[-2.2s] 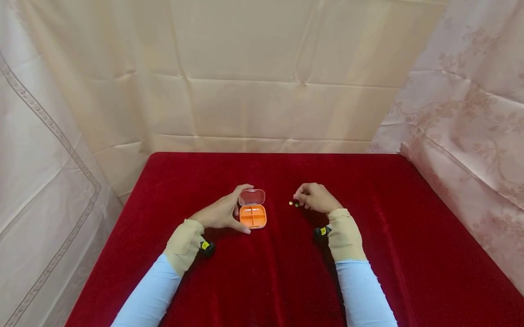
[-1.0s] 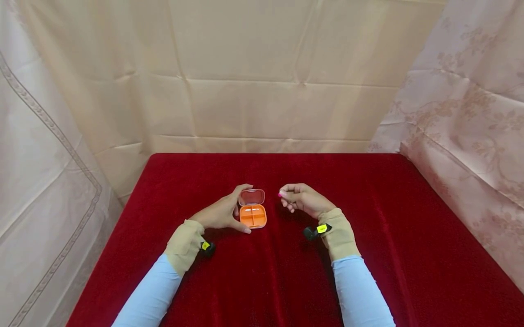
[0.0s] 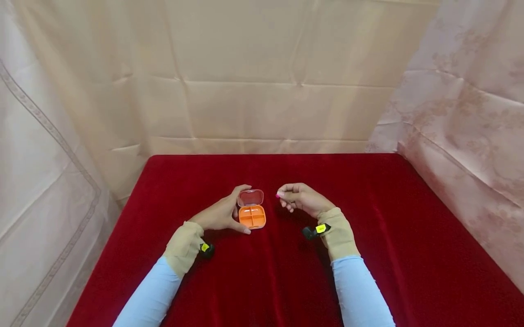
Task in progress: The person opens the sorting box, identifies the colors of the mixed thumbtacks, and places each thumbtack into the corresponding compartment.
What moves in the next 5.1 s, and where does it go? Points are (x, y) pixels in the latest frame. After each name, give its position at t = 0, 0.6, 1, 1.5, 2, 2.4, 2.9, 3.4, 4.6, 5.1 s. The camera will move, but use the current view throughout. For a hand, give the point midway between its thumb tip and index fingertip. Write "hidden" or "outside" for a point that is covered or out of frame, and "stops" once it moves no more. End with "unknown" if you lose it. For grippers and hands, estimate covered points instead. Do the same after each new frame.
pink thumbtack: (278, 196) (276, 196) (270, 201) (269, 201) (267, 202) (263, 202) (255, 204) (250, 208) (248, 212) hidden
right hand: (280, 196) (278, 196) (272, 201) (270, 201) (268, 202) (264, 203) (257, 205) (252, 208) stops

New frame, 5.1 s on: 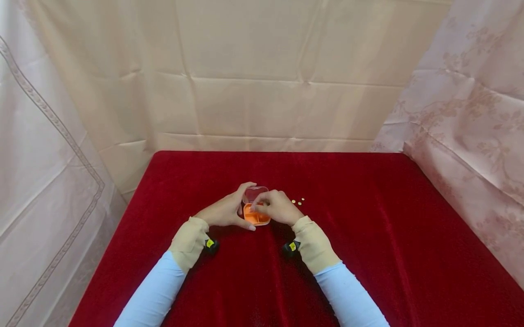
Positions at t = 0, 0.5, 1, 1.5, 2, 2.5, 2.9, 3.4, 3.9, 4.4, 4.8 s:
white thumbtack: (303, 199) (303, 199) (303, 199) (302, 198) (300, 192) (298, 185) (300, 184) (299, 185) stops
right hand: (255, 207) (303, 194) (305, 199) (305, 198) (301, 191) stops

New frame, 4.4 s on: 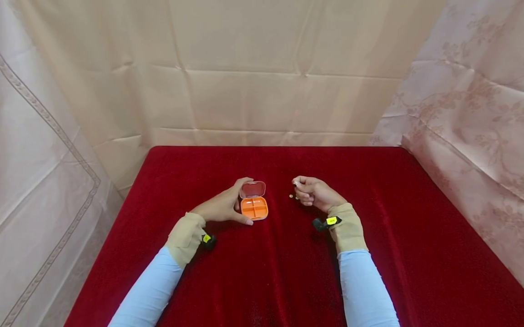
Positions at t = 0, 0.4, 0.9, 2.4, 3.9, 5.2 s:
white thumbtack: (294, 182) (293, 182) (291, 183) (271, 190) (264, 193) (259, 196)
right hand: (296, 186) (294, 186) (291, 187) (273, 193) (266, 195) (260, 197)

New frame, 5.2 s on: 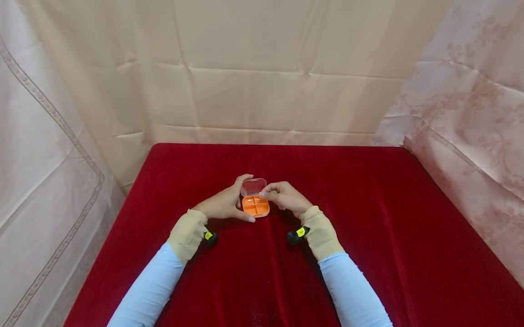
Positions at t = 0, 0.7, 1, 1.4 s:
right hand: (262, 196) (261, 197) (272, 192) (303, 190)

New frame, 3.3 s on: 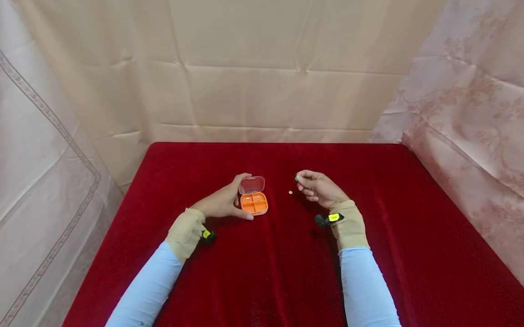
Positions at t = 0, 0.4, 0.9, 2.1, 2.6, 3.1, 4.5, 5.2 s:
green thumbtack: (296, 178) (299, 178) (297, 179) (291, 184) (289, 184) (286, 186) (282, 189) (280, 190)
right hand: (298, 179) (299, 180) (298, 182) (294, 185) (291, 186) (288, 187) (284, 189) (281, 190)

